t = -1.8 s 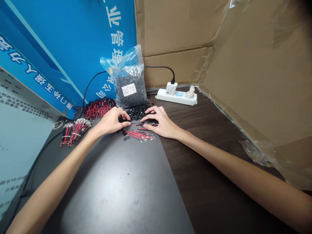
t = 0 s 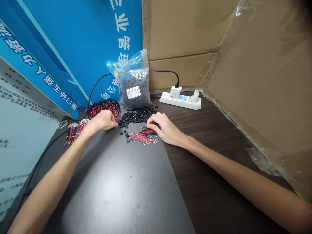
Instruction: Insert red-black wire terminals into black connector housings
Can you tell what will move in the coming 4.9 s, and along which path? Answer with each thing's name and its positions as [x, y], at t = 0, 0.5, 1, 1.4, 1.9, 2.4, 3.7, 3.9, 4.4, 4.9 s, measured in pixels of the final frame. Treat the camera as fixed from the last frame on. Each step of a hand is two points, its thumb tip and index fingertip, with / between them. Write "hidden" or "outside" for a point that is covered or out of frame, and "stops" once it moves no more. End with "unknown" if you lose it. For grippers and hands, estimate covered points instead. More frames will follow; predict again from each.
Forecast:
small black connector housing: hidden hidden hidden [142, 116] [142, 118] [144, 119] stops
red-black wire with black connector: [120, 121] [108, 114] [109, 107] hidden hidden hidden hidden hidden hidden hidden
left hand: [115, 125]/[114, 128] [105, 113]/[103, 116] [108, 103]/[108, 105] [143, 116]/[142, 117] [140, 119]/[142, 116] [142, 120]/[146, 118] [144, 121]/[143, 118] [144, 121]/[143, 118] [145, 121]/[144, 118] [146, 123]/[144, 119]
right hand: [149, 124]/[150, 129] [148, 125]/[148, 129] [150, 123]/[147, 125] [148, 122]/[153, 123] [150, 120]/[149, 115] [149, 123]/[147, 125] stops

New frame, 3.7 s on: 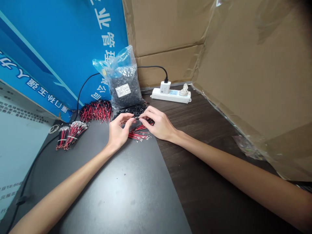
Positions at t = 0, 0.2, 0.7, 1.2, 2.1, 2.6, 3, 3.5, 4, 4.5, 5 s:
small black connector housing: [135, 118] [136, 119] [136, 119] [137, 119] [138, 122] [137, 119] [126, 114] [118, 113] [119, 114] [121, 114] [123, 115]
left hand: [135, 119]/[134, 117] [135, 119]/[134, 117] [136, 120]/[135, 117] [137, 122]/[136, 118] [138, 123]/[139, 122] [137, 122]/[137, 120] [126, 117]/[125, 115] [117, 117]/[117, 114] [119, 116]/[119, 114] [120, 117]/[119, 115] [122, 117]/[121, 116]
right hand: [141, 119]/[140, 122] [141, 119]/[140, 122] [141, 119]/[140, 122] [141, 119]/[139, 122] [141, 122]/[141, 125] [140, 121]/[140, 124] [143, 119]/[141, 121] [141, 125]/[140, 127] [143, 129]/[142, 129] [139, 130]/[140, 132] [138, 127]/[140, 131]

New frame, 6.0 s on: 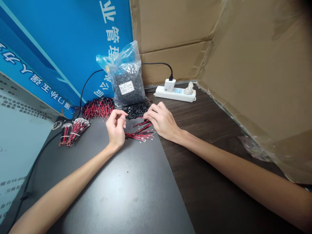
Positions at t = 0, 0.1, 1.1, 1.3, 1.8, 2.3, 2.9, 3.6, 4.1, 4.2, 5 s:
small black connector housing: [127, 115] [131, 116] [138, 117] [139, 116] [140, 116] [140, 116] [141, 118] [141, 120] [141, 119] [138, 117] [126, 113]
thin red-black wire with terminals: [143, 118] [143, 118] [145, 115] [146, 114] [146, 113] [146, 113] [145, 117] [145, 118] [145, 117] [143, 116] [135, 114]
left hand: [123, 115]/[126, 116] [128, 115]/[130, 117] [138, 119]/[137, 116] [139, 119]/[139, 116] [141, 119]/[138, 116] [141, 119]/[138, 116] [141, 120]/[138, 118] [142, 122]/[140, 121] [142, 120]/[140, 119] [139, 118]/[137, 117] [127, 113]/[124, 113]
right hand: [145, 116]/[144, 120] [145, 116]/[144, 121] [144, 114]/[149, 113] [145, 112]/[150, 113] [145, 113]/[150, 113] [145, 113]/[150, 114] [143, 116]/[146, 108] [141, 120]/[143, 114] [141, 119]/[144, 112] stops

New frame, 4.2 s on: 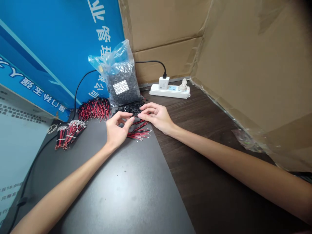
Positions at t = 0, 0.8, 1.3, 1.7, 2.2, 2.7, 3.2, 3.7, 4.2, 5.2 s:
small black connector housing: [134, 116] [121, 114] [122, 113] [123, 114] [123, 114] [121, 114] [122, 114] [121, 114] [118, 112] [119, 113]
thin red-black wire with terminals: [138, 116] [130, 114] [131, 114] [132, 115] [132, 115] [130, 115] [131, 115] [131, 115] [127, 113] [128, 114]
left hand: [135, 118]/[132, 117] [122, 114]/[119, 113] [124, 114]/[120, 114] [125, 115]/[122, 115] [124, 115]/[120, 114] [123, 115]/[120, 114] [124, 115]/[120, 114] [124, 115]/[120, 114] [120, 114]/[116, 113] [120, 114]/[116, 114]
right hand: [137, 117]/[141, 110] [139, 114]/[140, 111] [137, 117]/[139, 111] [138, 116]/[140, 110] [140, 113]/[141, 110] [138, 115]/[137, 115] [138, 114]/[141, 119] [141, 114]/[141, 119] [144, 108]/[146, 115] [141, 126]/[138, 126]

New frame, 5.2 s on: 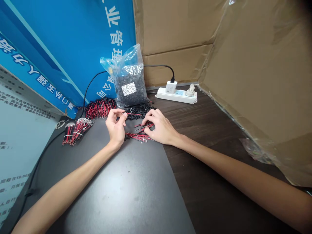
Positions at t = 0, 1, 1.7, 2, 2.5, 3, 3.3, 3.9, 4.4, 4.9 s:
small black connector housing: [126, 113] [126, 114] [124, 114] [124, 112] [125, 110] [102, 101] [101, 101] hidden hidden hidden
thin red-black wire with terminals: [135, 114] [134, 116] [133, 116] [130, 119] [128, 121] [104, 109] [103, 109] hidden hidden hidden
thin red-black wire with terminals: [140, 125] [140, 125] [145, 119] [148, 114] [148, 112] [146, 115] [145, 116] [144, 119] [145, 117] [139, 118]
left hand: [127, 114]/[123, 113] [126, 114]/[124, 114] [124, 114]/[121, 114] [124, 114]/[123, 111] [126, 112]/[125, 107] [103, 103]/[99, 97] [101, 104]/[99, 98] [98, 101]/[99, 100] [118, 128]/[118, 126] [119, 132]/[120, 131]
right hand: [146, 127]/[143, 127] [143, 125]/[143, 127] [146, 117]/[147, 126] [151, 110]/[152, 118] [146, 115]/[151, 118] [143, 118]/[147, 120] [142, 118]/[146, 120] [141, 119]/[146, 122] [145, 115]/[146, 116] [144, 118]/[143, 118]

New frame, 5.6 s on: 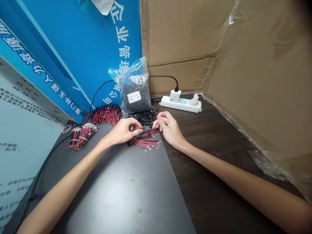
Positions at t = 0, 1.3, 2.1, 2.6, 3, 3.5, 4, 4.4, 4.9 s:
thin red-black wire with terminals: [156, 118] [153, 119] stops
small black connector housing: [142, 129] [141, 121] stops
left hand: [142, 130]/[142, 130] [140, 122]/[140, 120] [142, 124]/[140, 119] [144, 124]/[140, 122] stops
right hand: [157, 115]/[157, 119] [149, 122]/[151, 124] [149, 123]/[149, 124] stops

